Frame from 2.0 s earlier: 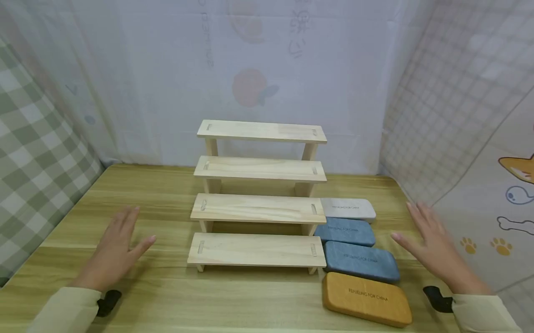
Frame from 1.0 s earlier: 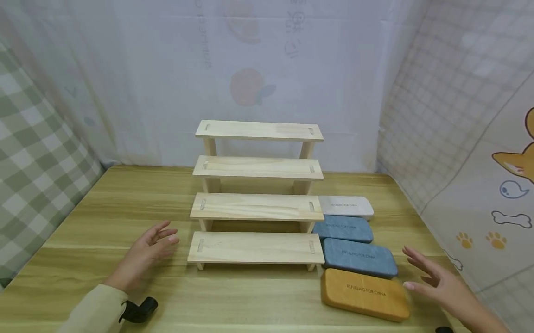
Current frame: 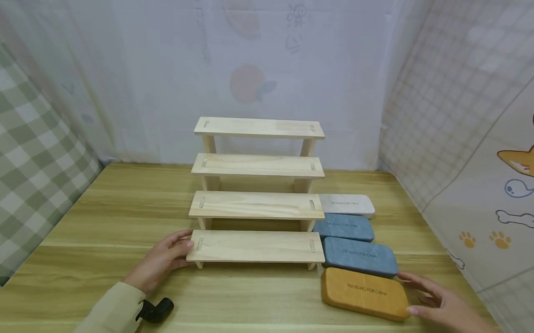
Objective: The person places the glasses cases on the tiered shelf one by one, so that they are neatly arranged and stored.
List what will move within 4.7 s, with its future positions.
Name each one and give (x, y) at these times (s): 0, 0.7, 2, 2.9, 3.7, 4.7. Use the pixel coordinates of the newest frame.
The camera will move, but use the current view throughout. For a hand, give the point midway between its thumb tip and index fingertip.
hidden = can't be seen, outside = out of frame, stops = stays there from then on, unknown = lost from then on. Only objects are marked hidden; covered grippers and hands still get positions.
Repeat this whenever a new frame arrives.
orange glasses case: (365, 293) (365, 293) (367, 295) (362, 229) (327, 160) (278, 117)
right hand: (408, 290) (400, 294) (400, 297) (395, 233) (359, 160) (307, 116)

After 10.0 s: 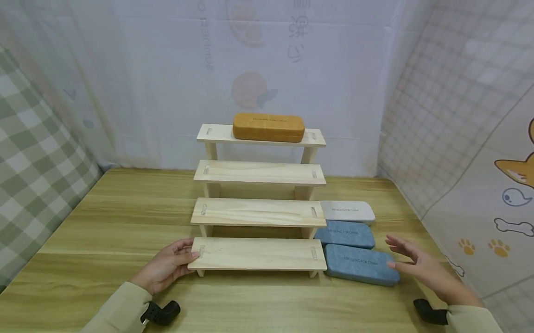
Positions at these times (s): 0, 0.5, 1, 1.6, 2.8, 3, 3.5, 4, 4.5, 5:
blue glasses case: (362, 265) (362, 265) (362, 264) (362, 264) (370, 268) (375, 264) (379, 243) (370, 217) (348, 197) (320, 176)
right hand: (395, 249) (393, 261) (391, 266) (390, 268) (401, 270) (408, 266) (409, 247) (399, 223) (378, 201) (350, 179)

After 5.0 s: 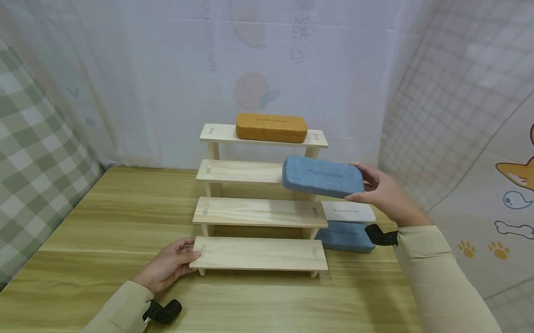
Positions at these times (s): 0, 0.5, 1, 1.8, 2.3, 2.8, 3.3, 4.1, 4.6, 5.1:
blue glasses case: (322, 177) (298, 166) (280, 164) (272, 166) stops
right hand: (352, 180) (328, 168) (310, 163) (301, 165) (300, 164) (299, 164) (316, 162) (354, 186) (369, 200) (376, 216)

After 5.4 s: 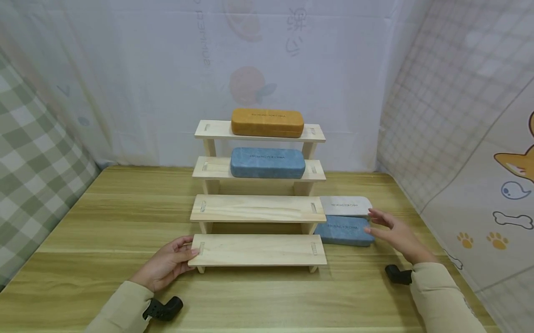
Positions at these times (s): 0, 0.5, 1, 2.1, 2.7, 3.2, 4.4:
blue glasses case: (342, 230) (343, 231) (343, 230) (352, 229) (367, 216) (366, 214) (316, 207)
right hand: (375, 219) (370, 227) (366, 230) (378, 231) (397, 220) (398, 216) (347, 208)

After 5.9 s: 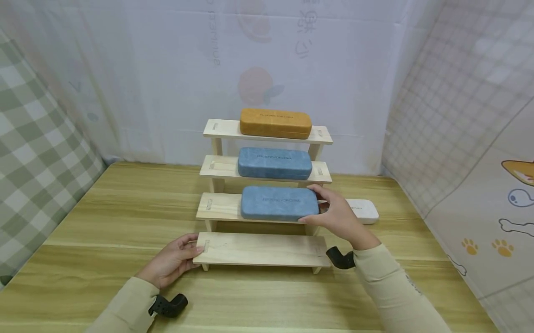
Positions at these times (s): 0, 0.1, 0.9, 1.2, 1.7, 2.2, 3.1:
right hand: (307, 204) (306, 205) (304, 203) (303, 203) (306, 201) (330, 203) (362, 203)

